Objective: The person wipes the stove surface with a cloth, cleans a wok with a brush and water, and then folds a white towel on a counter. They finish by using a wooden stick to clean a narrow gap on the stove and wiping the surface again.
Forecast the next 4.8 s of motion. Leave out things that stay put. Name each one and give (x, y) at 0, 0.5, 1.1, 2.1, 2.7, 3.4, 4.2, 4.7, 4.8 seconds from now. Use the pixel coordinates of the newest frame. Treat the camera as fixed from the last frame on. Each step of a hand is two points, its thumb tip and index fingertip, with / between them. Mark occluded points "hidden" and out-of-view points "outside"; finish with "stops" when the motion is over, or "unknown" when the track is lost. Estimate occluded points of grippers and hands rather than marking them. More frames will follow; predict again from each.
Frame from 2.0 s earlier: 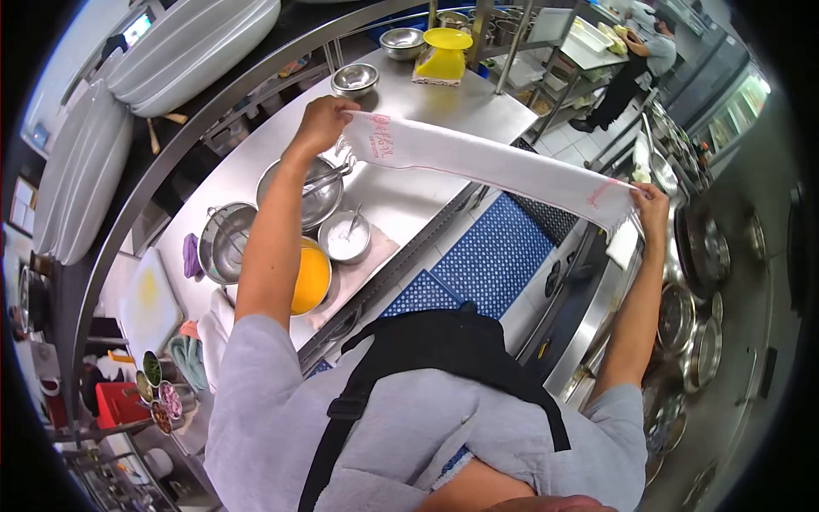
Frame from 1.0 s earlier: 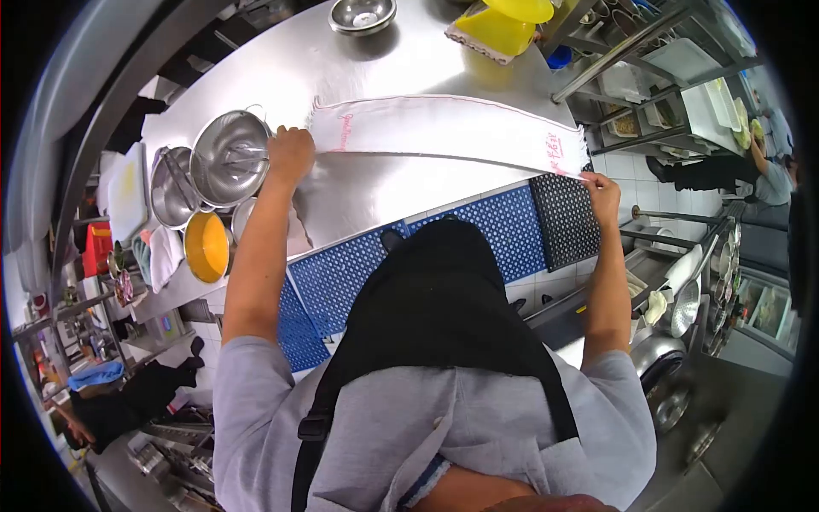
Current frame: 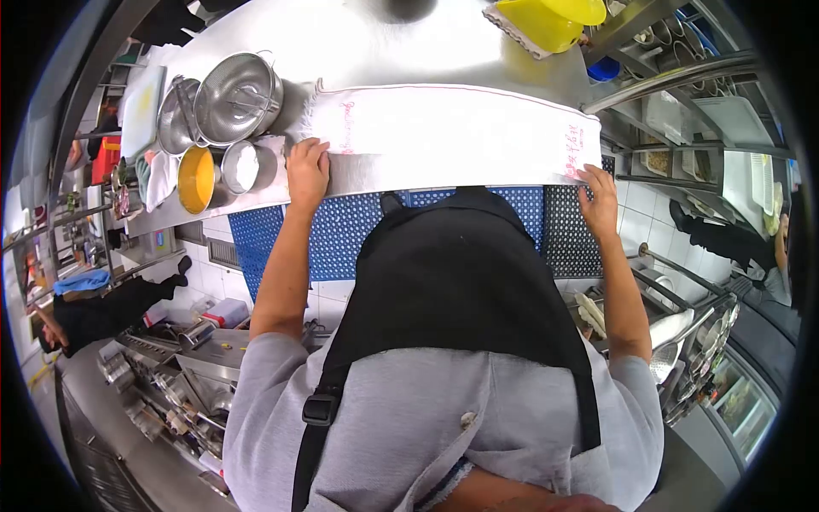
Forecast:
left hand: (325, 155)/(326, 145) (316, 148)/(317, 145) (314, 134)/(318, 123) (317, 117)/(318, 112) (314, 125)/(322, 118) (332, 129)/(333, 117) (336, 125)/(338, 119) (325, 125)/(326, 121) (326, 124)/(327, 122)
right hand: (586, 189)/(583, 173) (592, 178)/(592, 174) (595, 156)/(597, 152) (595, 143)/(597, 136) (602, 160)/(600, 151) (586, 142)/(587, 135) (579, 145)/(580, 138) (580, 140)/(582, 136) (579, 138)/(581, 135)

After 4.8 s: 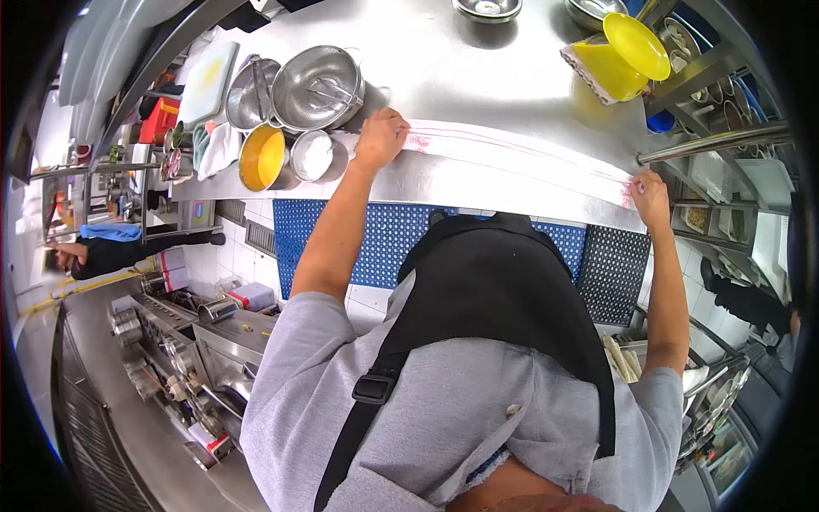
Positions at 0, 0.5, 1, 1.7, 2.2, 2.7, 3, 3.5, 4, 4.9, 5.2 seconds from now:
left hand: (405, 132)/(406, 129) (425, 138)/(422, 131) (427, 135)/(425, 132) (427, 120)/(426, 122) (416, 146)/(415, 133) (398, 146)/(394, 143) (393, 144)/(393, 140) (382, 148)/(388, 145) (417, 137)/(416, 130) (406, 132)/(406, 130) (405, 127)/(405, 126)
right hand: (634, 186)/(636, 183) (639, 181)/(642, 180) (639, 177)/(642, 171) (638, 175)/(641, 173) (630, 188)/(635, 184) (632, 207)/(636, 203) (640, 207)/(640, 205) (641, 213)/(644, 212) (633, 192)/(634, 184) (641, 186)/(642, 180) (645, 186)/(646, 182)

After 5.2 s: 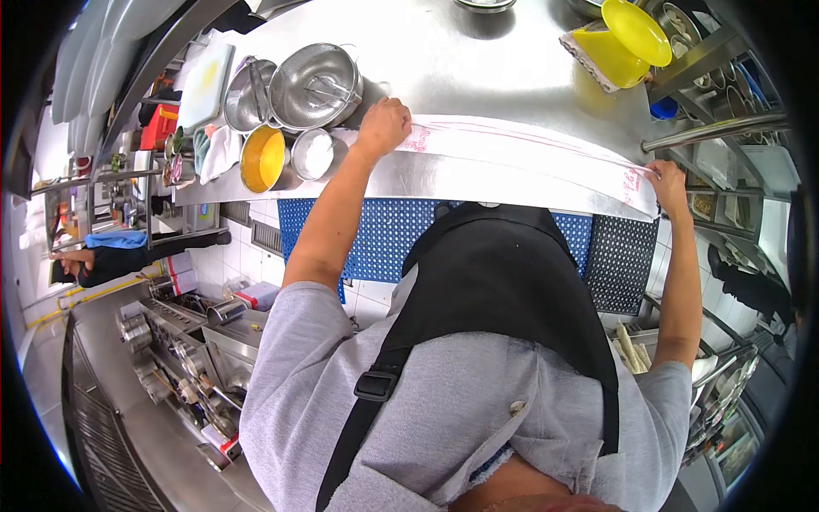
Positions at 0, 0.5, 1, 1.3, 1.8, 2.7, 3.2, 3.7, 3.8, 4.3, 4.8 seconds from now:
left hand: (405, 121)/(404, 120) (402, 104)/(406, 100) (402, 119)/(403, 117) (394, 126)/(402, 117) (410, 149)/(414, 116) (432, 122)/(434, 118) (452, 120)/(450, 119) (448, 130)/(448, 129) (449, 128)/(448, 127) (445, 132)/(446, 129) (421, 140)/(425, 125)
right hand: (650, 174)/(652, 170) (650, 179)/(652, 175) (653, 183)/(652, 178) (665, 203)/(660, 188) (640, 202)/(652, 176) (619, 172)/(619, 166) (593, 159)/(594, 156) (594, 166)/(594, 162) (594, 164)/(594, 161) (598, 168)/(598, 164) (612, 185)/(610, 162)

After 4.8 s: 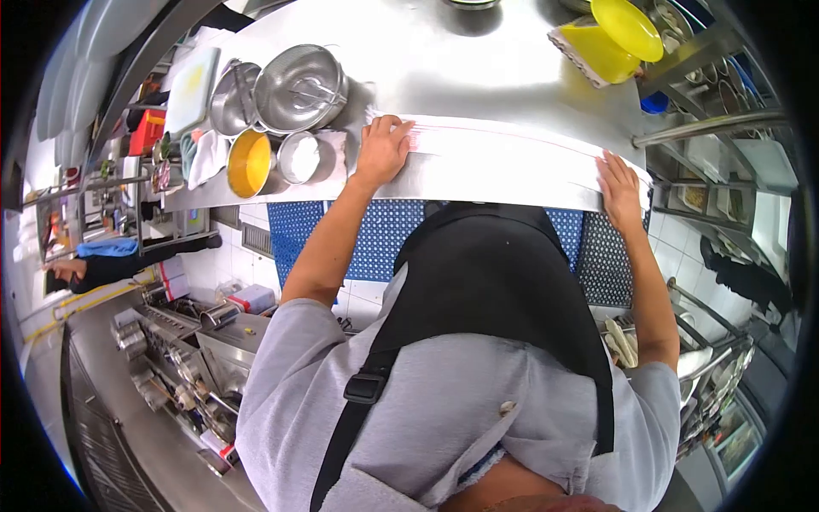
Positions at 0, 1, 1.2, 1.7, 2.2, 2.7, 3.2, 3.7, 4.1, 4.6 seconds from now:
white towel with red print: (507, 146) (530, 150) (529, 163) (521, 169) (518, 186) (523, 189) (518, 193) (521, 183) stops
left hand: (408, 140)/(411, 125) (435, 167)/(411, 118) (433, 199)/(414, 131) (426, 206)/(401, 138) (411, 206)/(405, 162) (411, 203)/(401, 163) (395, 208)/(396, 169) (391, 193)/(395, 158) (385, 189)/(389, 158) (378, 183)/(384, 163)
right hand: (602, 181)/(600, 159) (605, 215)/(637, 172) (616, 218)/(636, 180) (628, 217)/(635, 180) (650, 226)/(638, 194) (654, 234)/(643, 198) (651, 233)/(644, 198) (659, 222)/(646, 190) (655, 211)/(647, 186) (664, 202)/(653, 182)

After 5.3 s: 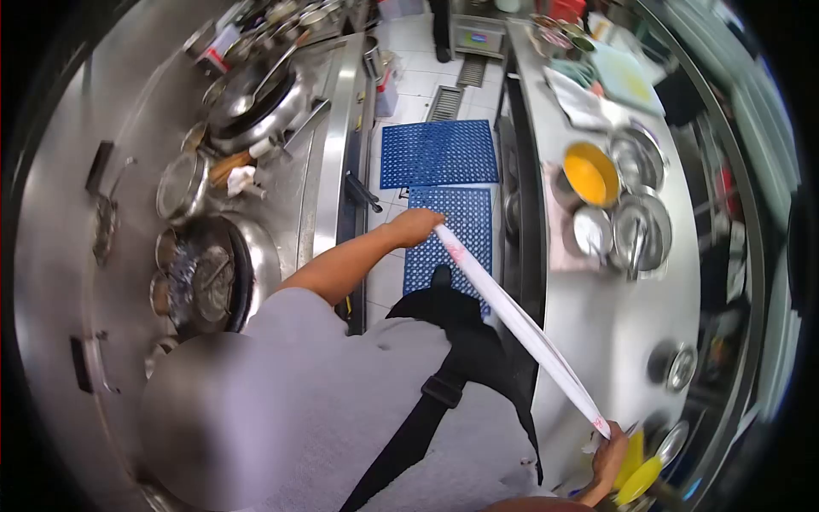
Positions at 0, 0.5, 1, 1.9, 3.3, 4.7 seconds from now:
white towel with red print: (525, 330) (443, 162) (387, 119) (346, 80) (344, 62) (345, 71)
left hand: (426, 228)/(436, 227) (335, 200)/(337, 199) (330, 218)/(329, 220) (334, 139)/(341, 147) (332, 103)/(318, 110) (344, 100)/(325, 107)
right hand: (609, 441)/(604, 428) (599, 125)/(595, 129) (447, 42)/(446, 42) (363, 31)/(365, 33) (351, 35)/(345, 31) (353, 45)/(344, 37)

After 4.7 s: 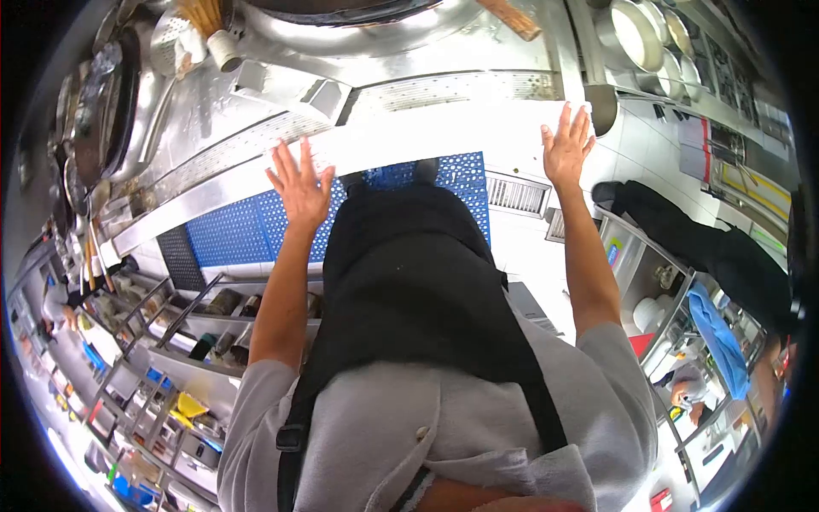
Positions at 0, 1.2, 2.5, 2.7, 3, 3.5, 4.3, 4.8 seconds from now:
white towel with red print: (429, 134) (393, 150) stops
steel ladle with wooden handle: (503, 13) outside outside outside outside outside outside hidden
left hand: (331, 166)/(304, 139) (220, 198)/(194, 187) (268, 167)/(251, 144) (294, 155)/(281, 131) (366, 120)/(370, 113) (450, 107)/(456, 97) (615, 229)/(620, 225) (578, 289)/(581, 289)
right hand: (543, 125)/(570, 103) outside (474, 29)/outside (435, 175)/(428, 164) (516, 167)/(518, 165) (535, 214)/(535, 201) (583, 315)/(587, 311) (513, 385)/(518, 382)

